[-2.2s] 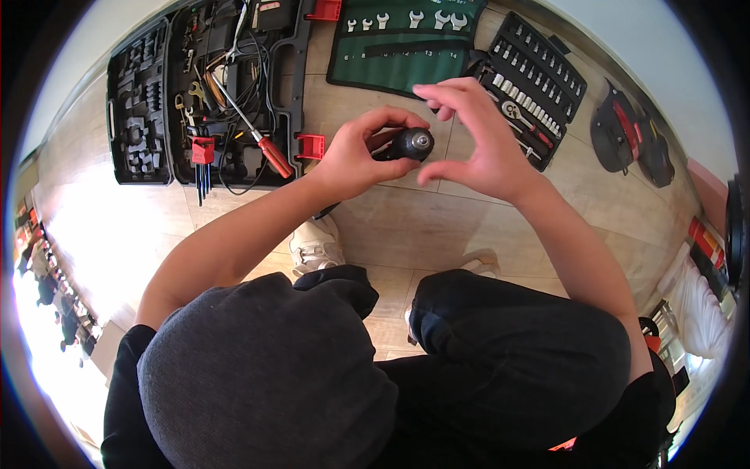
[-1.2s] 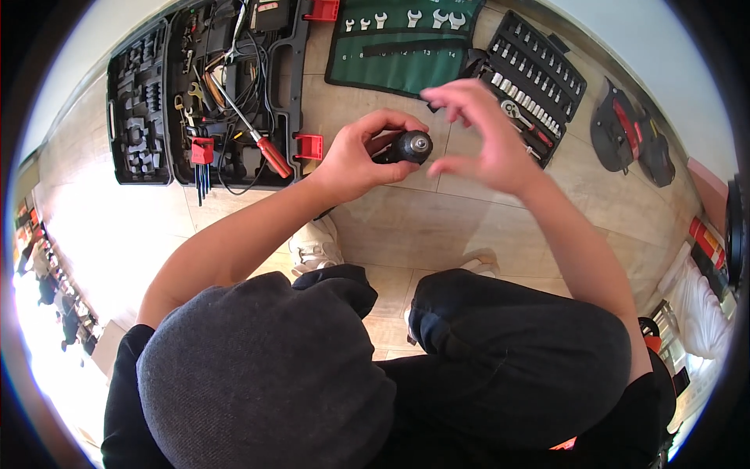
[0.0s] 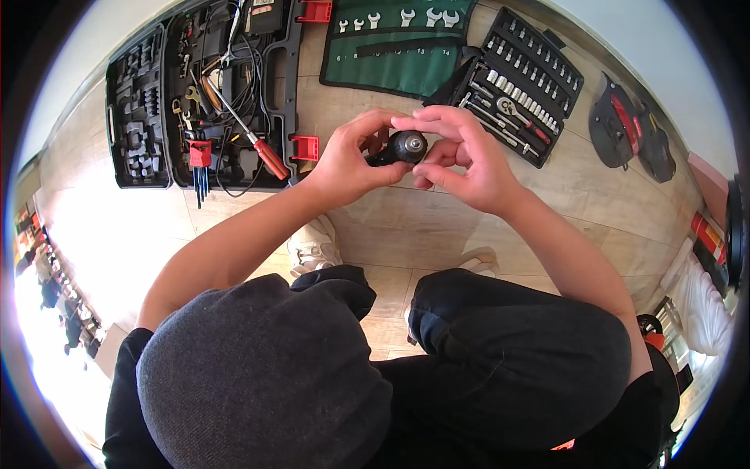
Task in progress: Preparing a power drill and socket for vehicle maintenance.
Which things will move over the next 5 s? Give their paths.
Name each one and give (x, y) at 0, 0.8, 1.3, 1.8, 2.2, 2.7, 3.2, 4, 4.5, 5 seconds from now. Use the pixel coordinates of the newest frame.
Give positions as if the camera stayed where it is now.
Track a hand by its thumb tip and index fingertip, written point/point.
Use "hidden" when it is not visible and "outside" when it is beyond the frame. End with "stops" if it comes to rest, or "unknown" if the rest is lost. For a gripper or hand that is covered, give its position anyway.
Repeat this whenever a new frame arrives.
black and red cordless drill: (400, 148) (402, 153) (406, 155) (412, 156) (412, 153) (414, 156) (415, 157) (410, 171) (408, 163) (406, 160)
left hand: (402, 167)/(405, 127) (404, 173)/(412, 131) (410, 171)/(427, 107) (404, 170)/(419, 142) (401, 169)/(418, 145) (402, 175)/(420, 153) (403, 173)/(419, 155) (397, 180)/(415, 174) (397, 180)/(414, 170) (396, 181)/(413, 164)
right hand: (425, 169)/(418, 122) (425, 165)/(429, 133) (425, 168)/(426, 128) (421, 165)/(433, 133) (420, 167)/(427, 132) (425, 174)/(418, 125) (423, 180)/(407, 137) (421, 193)/(400, 160) (416, 181)/(406, 149) (414, 181)/(405, 136)

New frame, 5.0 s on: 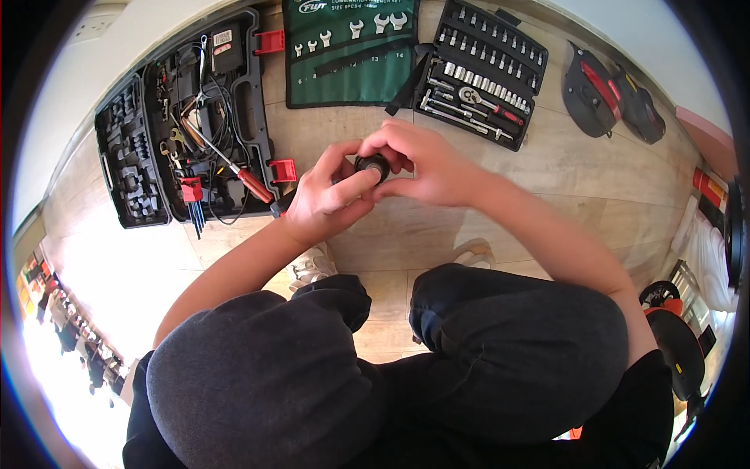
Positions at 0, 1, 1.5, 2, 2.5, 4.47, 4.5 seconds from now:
black and red cordless drill: (371, 168) (371, 161) (367, 162) (372, 167) (371, 168) (357, 149) (356, 149)
left hand: (368, 189)/(378, 171) (363, 178)/(368, 154) (362, 175)/(365, 150) (363, 181)/(367, 159) (362, 182)/(368, 162) (353, 163)/(341, 127) (352, 163)/(341, 126)
right hand: (381, 187)/(365, 145) (374, 181)/(372, 142) (365, 180)/(366, 145) (367, 189)/(364, 154) (372, 185)/(356, 147) (365, 158)/(344, 128) (364, 158)/(343, 126)

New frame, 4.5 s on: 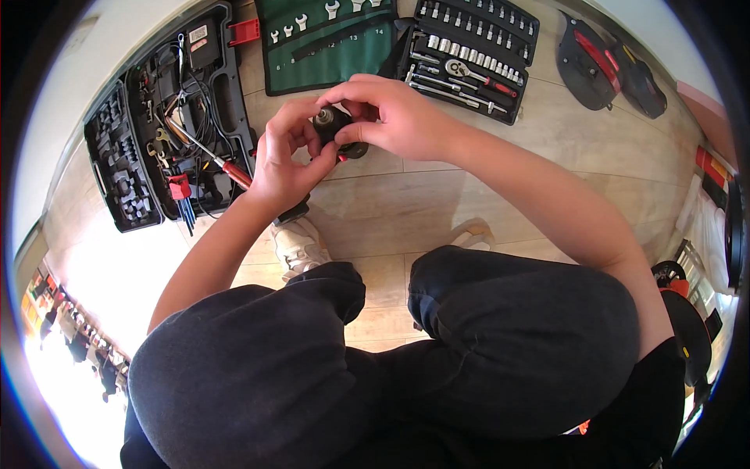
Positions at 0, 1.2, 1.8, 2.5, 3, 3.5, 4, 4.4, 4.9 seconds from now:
right hand: (344, 139)/(319, 108) (334, 133)/(318, 98) (341, 140)/(327, 105) (340, 140)/(326, 102) (336, 146)/(333, 100) (342, 128)/(326, 82) (347, 129)/(330, 88) (345, 138)/(328, 101) (351, 129)/(336, 97)

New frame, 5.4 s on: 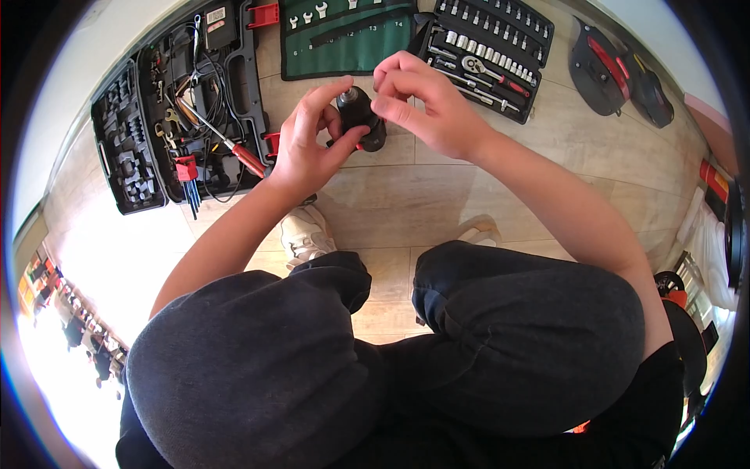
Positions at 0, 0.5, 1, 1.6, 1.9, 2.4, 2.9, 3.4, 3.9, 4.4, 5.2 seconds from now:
black and red cordless drill: (359, 118) (360, 126) (363, 131) (365, 129) (365, 130) (366, 130) (364, 130) (362, 125) (355, 129) (360, 141) (367, 144)
small silver socket bit: (348, 94) (360, 109) hidden hidden hidden hidden hidden (354, 108) (336, 75) (344, 86) (359, 90)
left hand: (362, 133)/(346, 81) (364, 141)/(358, 100) (362, 145)/(360, 104) (366, 144)/(364, 106) (361, 147)/(361, 106) (364, 148)/(363, 108) (364, 146)/(363, 106) (355, 139)/(352, 93) (358, 120)/(336, 61) (359, 132)/(340, 71) (377, 139)/(358, 76)
right hand: (378, 109)/(377, 101) (367, 127)/(361, 97) (374, 142)/(359, 106) (360, 146)/(359, 111) (376, 149)/(358, 108) (376, 143)/(357, 104) (362, 147)/(346, 103) (356, 138)/(344, 92) (348, 104)/(341, 68) (346, 127)/(358, 88) (363, 125)/(360, 94)

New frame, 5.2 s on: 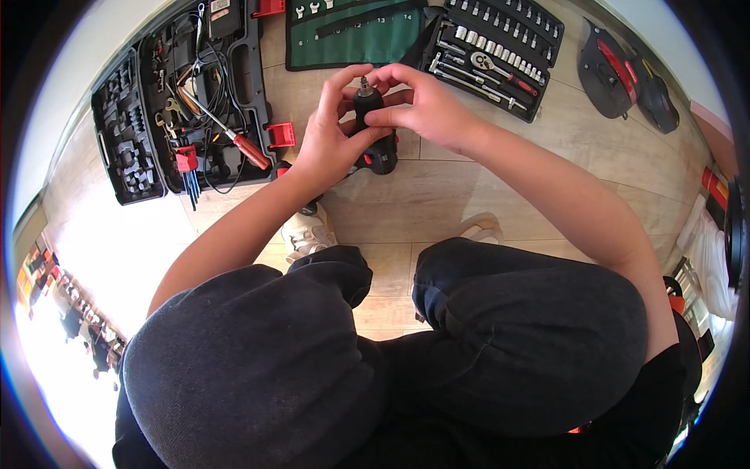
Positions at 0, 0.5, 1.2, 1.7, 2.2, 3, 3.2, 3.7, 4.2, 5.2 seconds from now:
right hand: (368, 118)/(366, 87) (379, 106)/(376, 69) (382, 107)/(382, 71) (381, 112)/(384, 68) (377, 117)/(380, 75) (386, 105)/(380, 66) (387, 102)/(380, 67) (385, 93)/(386, 63) (380, 97)/(382, 68) (373, 110)/(381, 76)

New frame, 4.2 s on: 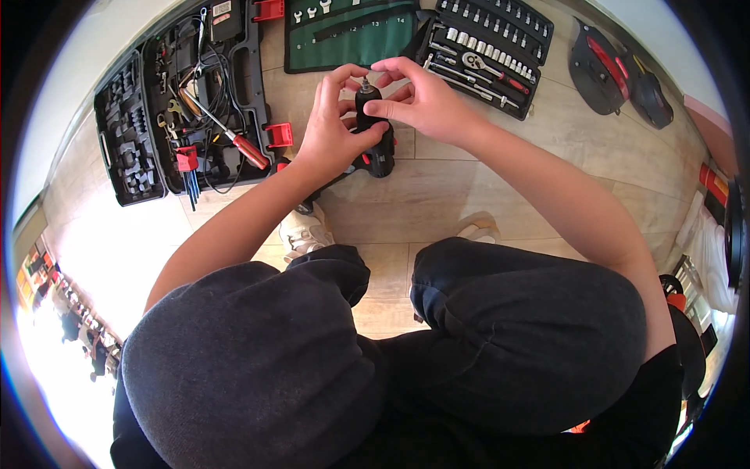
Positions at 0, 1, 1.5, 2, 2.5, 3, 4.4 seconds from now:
right hand: (376, 97)/(377, 70) (369, 110)/(376, 77) (367, 113)/(366, 86) (362, 109)/(371, 93) (370, 107)/(364, 93) (365, 111)/(375, 94) (366, 113)/(372, 98)

